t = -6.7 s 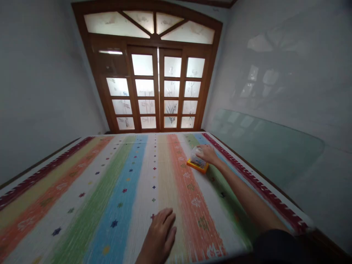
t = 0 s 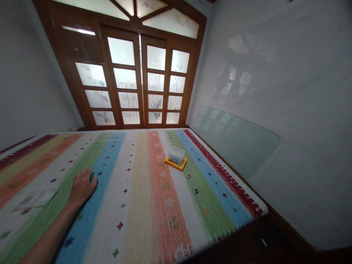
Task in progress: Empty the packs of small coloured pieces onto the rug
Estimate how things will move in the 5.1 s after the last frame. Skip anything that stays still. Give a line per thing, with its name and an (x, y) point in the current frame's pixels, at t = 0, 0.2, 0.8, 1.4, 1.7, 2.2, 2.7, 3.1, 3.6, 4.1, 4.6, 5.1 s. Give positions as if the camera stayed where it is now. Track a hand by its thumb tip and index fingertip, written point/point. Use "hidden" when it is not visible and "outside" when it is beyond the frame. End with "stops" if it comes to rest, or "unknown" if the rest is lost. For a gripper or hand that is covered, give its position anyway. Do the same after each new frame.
clear plastic box of cream pieces: (177, 153) (177, 153) (175, 154) (138, 193) (135, 196) (131, 194) (136, 196) (135, 198) (89, 181) (83, 172) (95, 171) (70, 172)
left hand: (96, 178)/(96, 173) (97, 177)/(99, 173) (102, 173)/(103, 169) (104, 174)/(108, 170) (89, 173)/(94, 165) (134, 203)/(138, 185) (136, 205)/(135, 180) (131, 205)/(134, 183) (84, 186)/(80, 173) (79, 182)/(81, 168) (78, 186)/(91, 174) (72, 176)/(67, 164)

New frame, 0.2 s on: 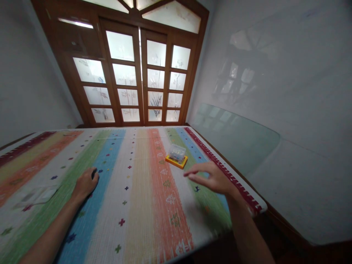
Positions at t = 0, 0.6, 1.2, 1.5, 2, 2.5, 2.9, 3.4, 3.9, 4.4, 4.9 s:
clear plastic box of cream pieces: (178, 150) (175, 151) (139, 190) (136, 192) (131, 191) (137, 192) (136, 194) (89, 177) (82, 168) (95, 167) (70, 168)
left hand: (97, 173)/(99, 170) (102, 170)/(103, 166) (104, 170)/(108, 167) (90, 170)/(94, 162) (135, 199)/(139, 181) (137, 201)/(135, 176) (132, 201)/(135, 179) (84, 182)/(80, 170) (79, 178)/(81, 165) (78, 183)/(91, 171) (72, 172)/(66, 160)
right hand: (187, 174)/(185, 173) (173, 152)/(173, 147) (140, 197)/(136, 185) (142, 200)/(136, 189) (137, 199)/(135, 187) (141, 185)/(137, 181) (143, 170)/(141, 173) (149, 175)/(146, 182) (147, 181)/(146, 185) stops

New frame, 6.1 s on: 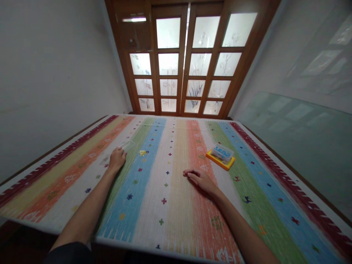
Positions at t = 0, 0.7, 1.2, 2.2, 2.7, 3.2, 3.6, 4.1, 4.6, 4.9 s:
clear plastic box of blue pieces: (222, 153) (222, 153) (222, 153) (222, 153) (222, 153) (222, 152) (222, 152) (193, 178) (178, 179) (178, 177)
left hand: (125, 153)/(126, 154) (124, 154)/(126, 152) (124, 155)/(126, 152) (146, 154)/(144, 146) (145, 156)/(149, 154) (148, 154)/(150, 153) (146, 153)/(151, 150) (148, 152)/(151, 147) (181, 197)/(187, 172) (178, 186)/(183, 168)
right hand: (188, 174)/(184, 176) (188, 175)/(184, 176) (188, 175)/(184, 176) (188, 175)/(184, 176) (188, 175)/(184, 176) (211, 156)/(208, 153) (219, 154)/(221, 148) (195, 185)/(191, 173) (184, 185)/(180, 178) (182, 185)/(180, 175)

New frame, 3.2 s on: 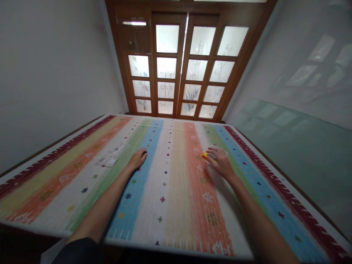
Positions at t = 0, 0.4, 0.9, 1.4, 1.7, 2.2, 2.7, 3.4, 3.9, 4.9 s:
clear plastic box of blue pieces: (217, 153) (217, 153) (190, 177) (176, 179) (176, 177) (176, 176) (176, 181) (140, 163) (128, 153) (134, 143)
small blue pieces: hidden hidden hidden hidden hidden hidden (176, 181) (141, 163) (128, 153) (139, 153)
left hand: (146, 154)/(148, 153) (144, 153)/(149, 150) (146, 152)/(149, 148) (178, 195)/(185, 172) (175, 185)/(180, 168) (178, 189)/(179, 168) unknown
right hand: (207, 156)/(205, 153) (215, 155)/(216, 149) (192, 184)/(188, 173) (181, 185)/(178, 177) (179, 184)/(177, 175) (181, 183)/(177, 176) (183, 163)/(181, 163) (180, 172)/(177, 167) (181, 178)/(176, 175) (181, 179)/(175, 176)

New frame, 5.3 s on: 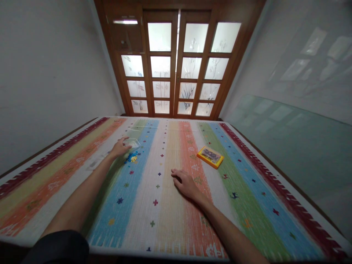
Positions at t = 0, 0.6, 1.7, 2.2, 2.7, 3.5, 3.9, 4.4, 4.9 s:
left hand: (131, 146)/(130, 139) (130, 149)/(132, 149) (134, 148)/(132, 149) (131, 151)/(132, 147) (144, 154)/(143, 148) (140, 159)/(141, 154) (141, 155)/(141, 153) (139, 152)/(138, 155) (141, 154)/(137, 157)

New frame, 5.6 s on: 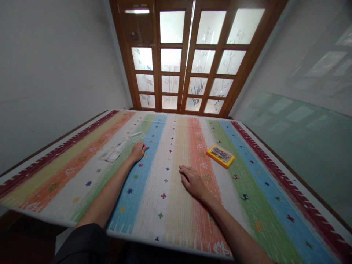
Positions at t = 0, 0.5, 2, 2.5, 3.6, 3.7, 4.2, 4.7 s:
clear plastic box of dark brown pieces: (221, 154) (221, 154) (194, 169) (186, 169) (177, 173) (177, 174) (177, 175) (182, 175)
small blue pieces: hidden hidden (144, 147) (138, 152) stops
left hand: (147, 147)/(145, 149) (147, 147)/(144, 150) (144, 148)/(147, 146) (161, 163)/(164, 154) (180, 180)/(181, 169) (179, 181)/(180, 169) (178, 181)/(181, 170) (177, 180)/(177, 159)
right hand: (183, 176)/(177, 172) (183, 176)/(177, 175) (194, 174)/(192, 165) (189, 176)/(184, 167) (182, 180)/(177, 171) (182, 180)/(177, 171) (181, 181)/(176, 172) (190, 162)/(187, 161)

